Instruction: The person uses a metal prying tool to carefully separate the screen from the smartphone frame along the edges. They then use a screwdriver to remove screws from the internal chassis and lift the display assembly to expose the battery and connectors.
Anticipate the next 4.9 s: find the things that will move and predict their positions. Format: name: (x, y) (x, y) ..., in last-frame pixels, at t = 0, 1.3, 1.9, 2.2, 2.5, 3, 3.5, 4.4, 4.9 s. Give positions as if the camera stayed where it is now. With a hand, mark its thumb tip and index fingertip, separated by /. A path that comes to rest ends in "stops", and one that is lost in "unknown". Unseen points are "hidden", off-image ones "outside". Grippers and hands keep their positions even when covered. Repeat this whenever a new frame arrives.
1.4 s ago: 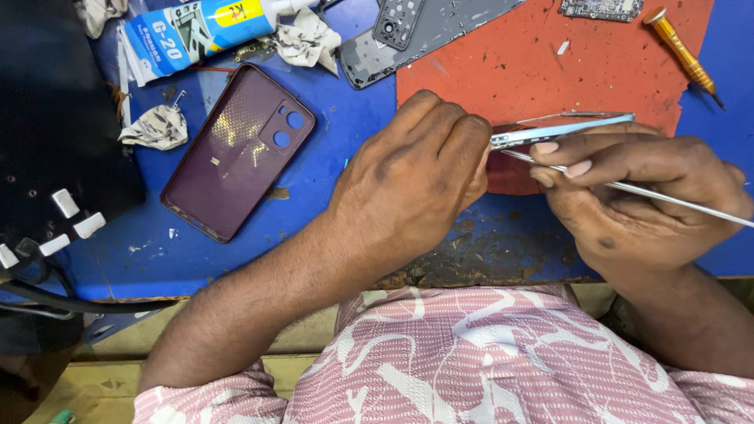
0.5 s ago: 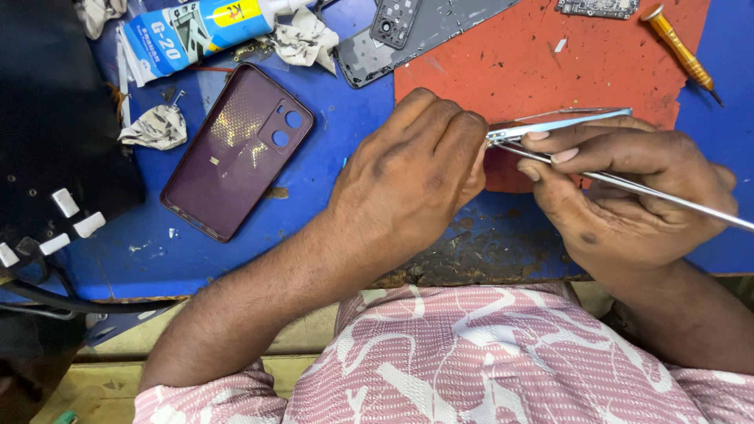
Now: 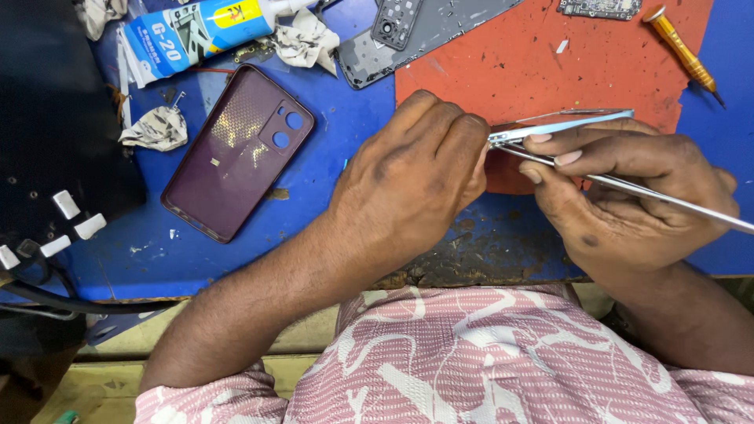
metal tweezers with perforated handle: (631, 187) (629, 191) (627, 192) (625, 196) (623, 201) (621, 201) (628, 195) (623, 194) (642, 176)
right hand: (535, 163)/(585, 147) (535, 173)/(572, 158) (529, 170)/(560, 162) (531, 174)/(564, 163) (528, 172)/(567, 165) (529, 167)/(566, 163) (538, 171)/(572, 163) (530, 167)/(559, 158) (557, 161)/(574, 157)

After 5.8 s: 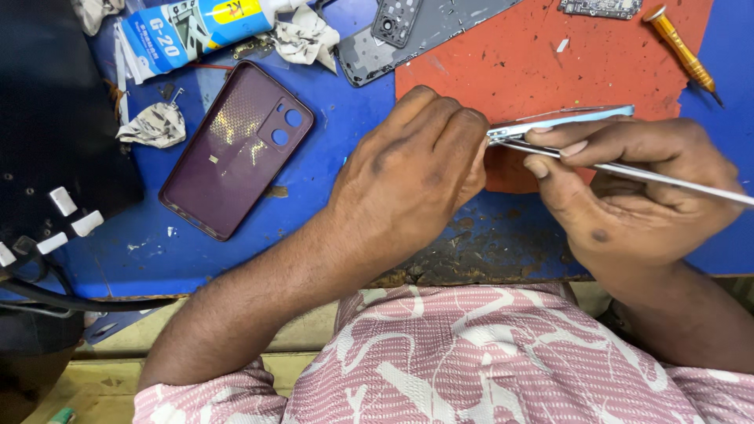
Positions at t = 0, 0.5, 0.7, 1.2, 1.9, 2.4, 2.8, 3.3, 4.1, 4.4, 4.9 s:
light blue smartphone: (533, 127) (533, 130) (533, 129) (532, 128) (539, 127) (521, 125) (517, 125) (516, 126) (520, 125) stops
metal tweezers with perforated handle: (636, 172) (624, 191) (624, 193) (650, 160) (673, 117) (641, 124) (632, 126) (626, 132) (630, 166) (625, 172) (622, 188)
left hand: (482, 157)/(469, 145) (486, 157)/(470, 146) (484, 156)/(471, 144) (480, 155)/(467, 146) (492, 152)/(494, 125) (501, 151)/(486, 135) (480, 146)/(479, 140) (474, 147)/(472, 146) (474, 149)/(470, 145) (471, 151)/(470, 146) (477, 144)/(476, 141)
right hand: (549, 158)/(586, 152) (530, 164)/(571, 153) (529, 165)/(568, 154) (565, 150)/(614, 144) (611, 131)/(637, 130) (571, 129)/(612, 120) (563, 128)/(609, 122) (556, 133)/(605, 118) (552, 159)/(578, 152) (544, 157)/(574, 157) (531, 153)/(561, 172)

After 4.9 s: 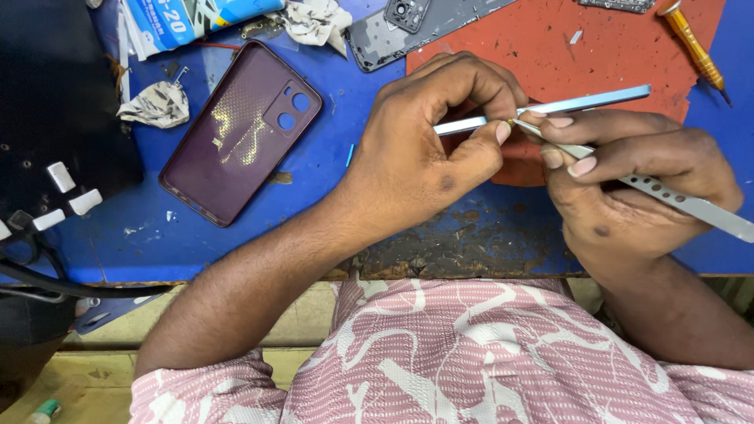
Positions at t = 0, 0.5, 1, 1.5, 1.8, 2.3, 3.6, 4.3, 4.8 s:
light blue smartphone: (541, 111) (539, 113) (541, 113) (542, 112) (543, 112) (544, 117) (552, 121) stops
metal tweezers with perforated handle: (636, 180) (622, 195) (654, 145) (648, 142) (648, 142) (639, 249) (639, 220) stops
left hand: (492, 132)/(490, 129) (489, 133)/(488, 131) (489, 137)/(485, 135) (491, 137)/(487, 135) (492, 137)/(489, 136) (488, 142)/(489, 137) (529, 171)/(514, 154) (529, 168)/(516, 157) (528, 168)/(516, 161)
right hand: (544, 143)/(574, 164) (540, 152)/(575, 166) (577, 132)/(643, 121) (568, 131)/(626, 123) (568, 135)/(625, 126) (578, 208)/(585, 209) (561, 208)/(581, 198) (558, 197)/(587, 194) (560, 199)/(586, 196)

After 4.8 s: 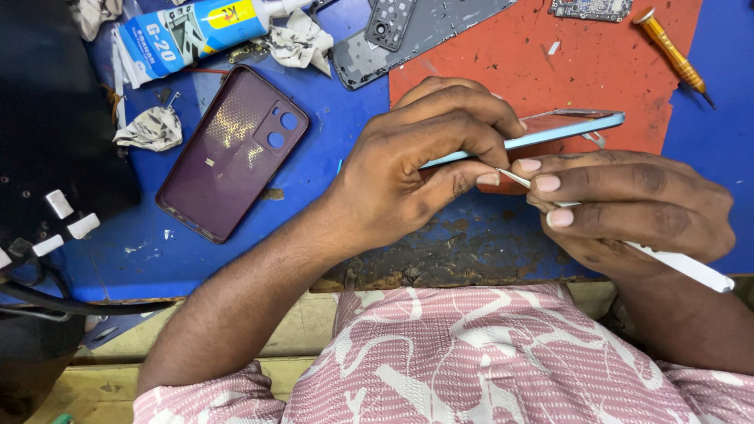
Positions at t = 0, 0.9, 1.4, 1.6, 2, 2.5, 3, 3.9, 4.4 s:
metal tweezers with perforated handle: (613, 230) (617, 233) (614, 235) (613, 234) (615, 235) (613, 237) (601, 262) (664, 201) (641, 176)
left hand: (499, 182)/(488, 175) (500, 178)/(488, 171) (498, 181)/(488, 173) (498, 181)/(488, 175) (500, 181)/(487, 176) (501, 183)/(489, 177) (492, 182)/(485, 168) (459, 145)/(469, 128) (459, 166)/(449, 154)
right hand: (536, 209)/(557, 207) (535, 200)/(563, 207) (531, 221)/(555, 215) (532, 217)/(556, 213) (535, 226)/(559, 216) (535, 228)/(554, 217) (554, 250)/(556, 237) (611, 199)/(607, 169) (558, 156)/(583, 167)

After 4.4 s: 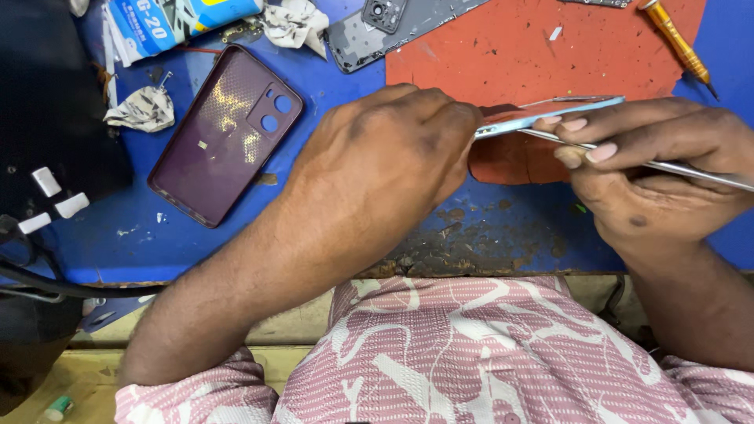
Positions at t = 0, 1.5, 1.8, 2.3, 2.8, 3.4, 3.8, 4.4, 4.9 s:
metal tweezers with perforated handle: (650, 164) (622, 115) (620, 111) (623, 120) (628, 125) (630, 146) (635, 144) (630, 170) (667, 156)
left hand: (463, 151)/(453, 138) (472, 160)/(469, 133) (474, 156)/(469, 129) stops
right hand: (564, 144)/(591, 155) (553, 112)/(589, 107) (550, 111)/(584, 102) (549, 119)/(587, 110) (551, 124)/(590, 112) (554, 144)/(589, 133) (562, 144)/(595, 135) (537, 159)/(580, 141) (596, 137)/(634, 138)

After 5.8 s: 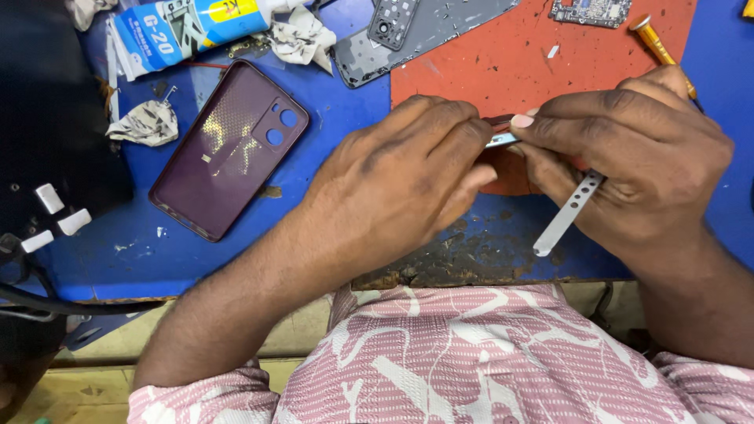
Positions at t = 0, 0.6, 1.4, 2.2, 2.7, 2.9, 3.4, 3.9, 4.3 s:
light blue smartphone: (511, 139) (487, 142) (478, 137) (486, 171) (484, 161) (484, 161) (486, 172) (491, 165) (490, 144)
metal tweezers with perforated handle: (593, 179) (555, 196) (611, 184) (627, 147) (651, 139) (646, 137) (631, 145) (703, 170) (632, 197)
left hand: (474, 173)/(474, 142) (473, 162)/(461, 145) (473, 154)/(467, 119) (468, 192)/(486, 162) (473, 180)/(479, 149) (471, 176)/(483, 139) (470, 192)/(483, 160) (477, 163)/(477, 137) (468, 147)/(469, 125)
right hand: (516, 146)/(534, 124) (523, 146)/(509, 143) (517, 151)/(542, 131) (547, 167)/(540, 160) (540, 149)/(545, 144) (533, 151)/(538, 144) (536, 158)/(544, 160) (565, 139)/(559, 129) (571, 158)/(572, 144)

